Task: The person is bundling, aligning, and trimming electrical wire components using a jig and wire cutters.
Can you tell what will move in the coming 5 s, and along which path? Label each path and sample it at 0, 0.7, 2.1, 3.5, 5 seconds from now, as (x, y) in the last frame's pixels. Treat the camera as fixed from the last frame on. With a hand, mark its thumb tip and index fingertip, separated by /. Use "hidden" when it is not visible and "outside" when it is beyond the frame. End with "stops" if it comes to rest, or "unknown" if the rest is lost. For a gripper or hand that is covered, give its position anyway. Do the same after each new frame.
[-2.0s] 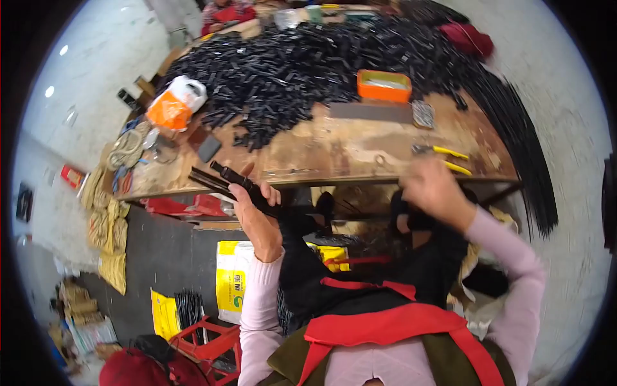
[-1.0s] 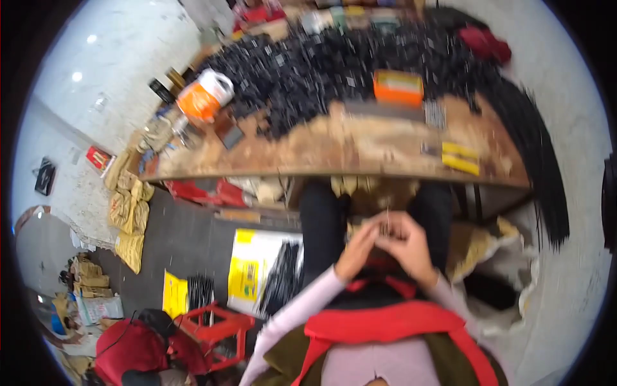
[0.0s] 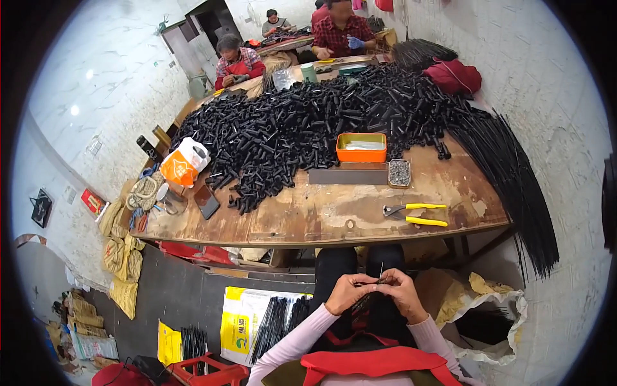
wired black umbrella rib assembly: (366, 299) (352, 305) (352, 300) (339, 316) (352, 315)
left hand: (374, 288)/(375, 283) (358, 292)/(361, 287) (354, 284)/(350, 283) (341, 306)/(336, 304) (355, 303)/(355, 298)
right hand: (377, 288)/(384, 281) (357, 292)/(362, 288) (354, 284)/(363, 285) (343, 312)/(350, 305) (363, 299)/(374, 291)

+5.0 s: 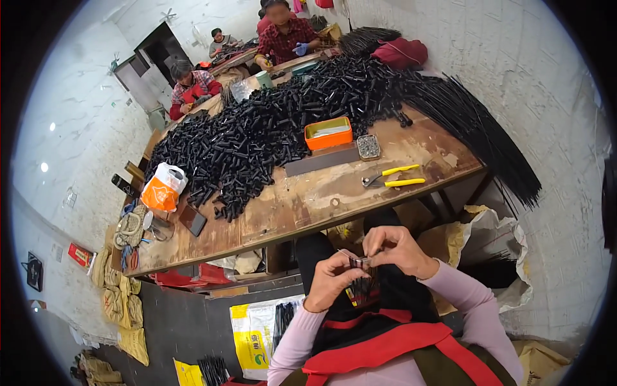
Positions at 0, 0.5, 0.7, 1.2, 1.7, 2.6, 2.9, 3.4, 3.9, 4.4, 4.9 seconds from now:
wired black umbrella rib assembly: (361, 282) (360, 266) (356, 262) (351, 262) (349, 265) (339, 271) (336, 273) (331, 273) (342, 279) (345, 277) (352, 270)
small black plastic cap: hidden hidden hidden hidden hidden hidden hidden (397, 130) (352, 201) (352, 230) (363, 227)
left hand: (360, 270)/(358, 266) (359, 252)/(358, 249) (345, 248)/(341, 246) (336, 258)/(336, 255) (340, 261)/(343, 255) (328, 265)/(331, 261) (325, 266)/(329, 260) (320, 266)/(321, 263) (341, 266)/(339, 264) (354, 262)/(357, 237) (361, 247)/(367, 232)
right hand: (367, 262)/(374, 251) (368, 245)/(370, 237) (380, 196)/(373, 198) (404, 127)/(403, 115) (413, 123)/(412, 117) (408, 126)/(406, 121) (402, 127)/(399, 121) (400, 137)/(400, 131) (358, 205)/(354, 195) (359, 231)/(354, 223) (371, 222)/(364, 220)

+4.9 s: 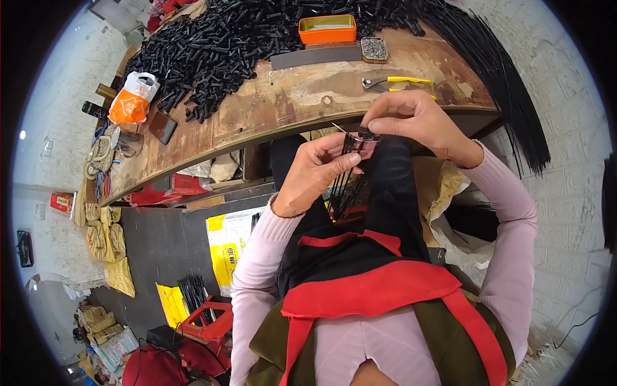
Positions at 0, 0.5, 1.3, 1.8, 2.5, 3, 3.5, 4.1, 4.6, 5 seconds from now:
wired black umbrella rib assembly: (343, 183) (345, 188) (423, 169) (418, 157) (325, 170) (322, 168) (318, 171) (327, 154) (333, 151) (325, 179)
small black plastic cap: (364, 132) (364, 138) (443, 140) (435, 130) (299, 118) (295, 110) (294, 111) (312, 116) (320, 111) (295, 138)
yellow-handled wire cutters: (397, 84) (397, 84) (397, 84) (397, 84) (397, 84) (397, 84) (397, 84) (397, 84) (390, 84) (371, 149)
left hand: (358, 157)/(367, 139) (364, 158)/(367, 142) (433, 145)/(434, 141) (423, 136)/(420, 131) (317, 135)/(295, 112) (300, 124)/(296, 104) (302, 121)/(292, 95) (324, 124)/(325, 116) (342, 115)/(334, 107) (313, 143)/(318, 112)
right hand: (375, 127)/(366, 124) (377, 145)/(374, 134) (449, 152)/(452, 135) (438, 142)/(443, 128) (325, 159)/(323, 155) (314, 154)/(317, 154) (318, 156)/(318, 156) (397, 111)/(397, 97) (397, 93)/(396, 78) (382, 157)/(363, 135)

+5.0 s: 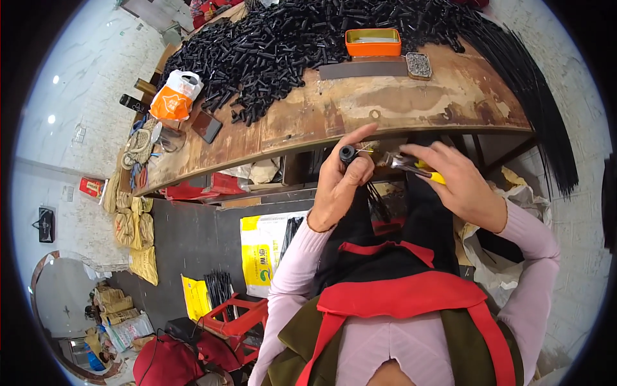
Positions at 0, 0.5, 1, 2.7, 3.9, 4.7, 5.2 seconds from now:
wired black umbrella rib assembly: (373, 195) (361, 211) (368, 206) (378, 206) (366, 155) (382, 208) (365, 199)
small black plastic cap: (347, 153) (351, 179) (359, 177) (367, 177) (353, 133) (385, 183) (358, 167)
yellow-handled wire cutters: (416, 168) (403, 179) (414, 179) (410, 192) (414, 69) (438, 46) (467, 83)
left hand: (366, 161)/(369, 129) (374, 189)/(374, 151) (386, 191)/(388, 157) (387, 188)/(386, 178) (350, 131)/(375, 130) (389, 188)/(405, 177) (357, 166)/(368, 144)
right hand: (425, 176)/(409, 154) (415, 171)/(398, 146) (429, 198)/(428, 171) (416, 202)/(414, 199) (428, 70)/(424, 64) (421, 49)/(419, 52) (444, 92)/(444, 89)

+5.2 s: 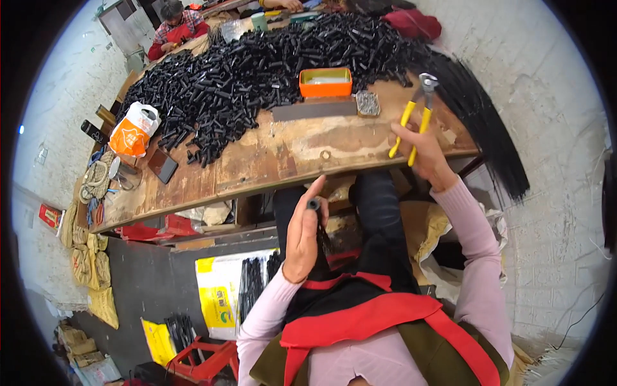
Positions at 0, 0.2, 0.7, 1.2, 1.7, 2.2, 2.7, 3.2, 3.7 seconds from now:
wired black umbrella rib assembly: (322, 234) (339, 225) (343, 238) (340, 234) (330, 227) (335, 229) (330, 232) (339, 231) hidden
small black plastic cap: (313, 205) (342, 195) (347, 204) (343, 199) (324, 187) (338, 196) (329, 201) (343, 200) hidden
yellow-handled wire cutters: (415, 116) (417, 163) (402, 198) (397, 201) (381, 207) (381, 220) (377, 221) (385, 215) (435, 113)
left hand: (313, 205)/(322, 182) (334, 195)/(355, 183) (336, 201)/(361, 191) (333, 200)/(356, 186) (310, 184)/(339, 176) (330, 195)/(348, 203) (321, 199)/(344, 201) (336, 196)/(356, 197) unknown
right hand: (393, 126)/(394, 123) (383, 190)/(389, 177) (366, 210)/(368, 198) (361, 210)/(365, 197) (385, 221)/(384, 218) (385, 230)/(368, 208) (379, 230)/(380, 235) (390, 225)/(383, 217) (438, 117)/(440, 107)

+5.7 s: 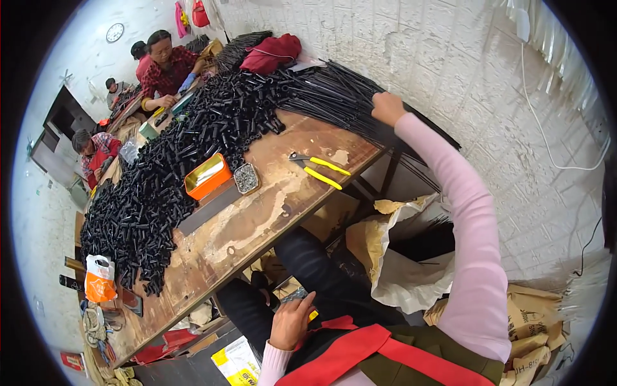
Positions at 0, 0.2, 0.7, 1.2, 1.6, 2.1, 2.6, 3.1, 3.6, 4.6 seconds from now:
bundle of long black ribs: (386, 108) (393, 94) (346, 45) (177, 240) (172, 230) (179, 222) (160, 234) (171, 280) (184, 273) (182, 261)
single long black rib: hidden hidden hidden hidden hidden (353, 86) (161, 202) hidden hidden hidden
left hand: (310, 309)/(313, 295) (312, 308)/(314, 294) (287, 291)/(291, 276) (170, 238)/(192, 235) (172, 233)/(189, 227) (184, 234)/(203, 225) (173, 252)/(181, 237) (161, 292)/(184, 274) (187, 280)/(201, 264) (161, 254)/(190, 234)
right hand: (377, 108)/(379, 108) (379, 91)/(386, 90) (325, 37)/(336, 45) (263, 122)/(276, 135) (360, 129)/(360, 128) (338, 86)/(340, 81) (147, 193)/(159, 195) (101, 195)/(106, 211) (134, 234)/(133, 234) (137, 235)/(136, 228)

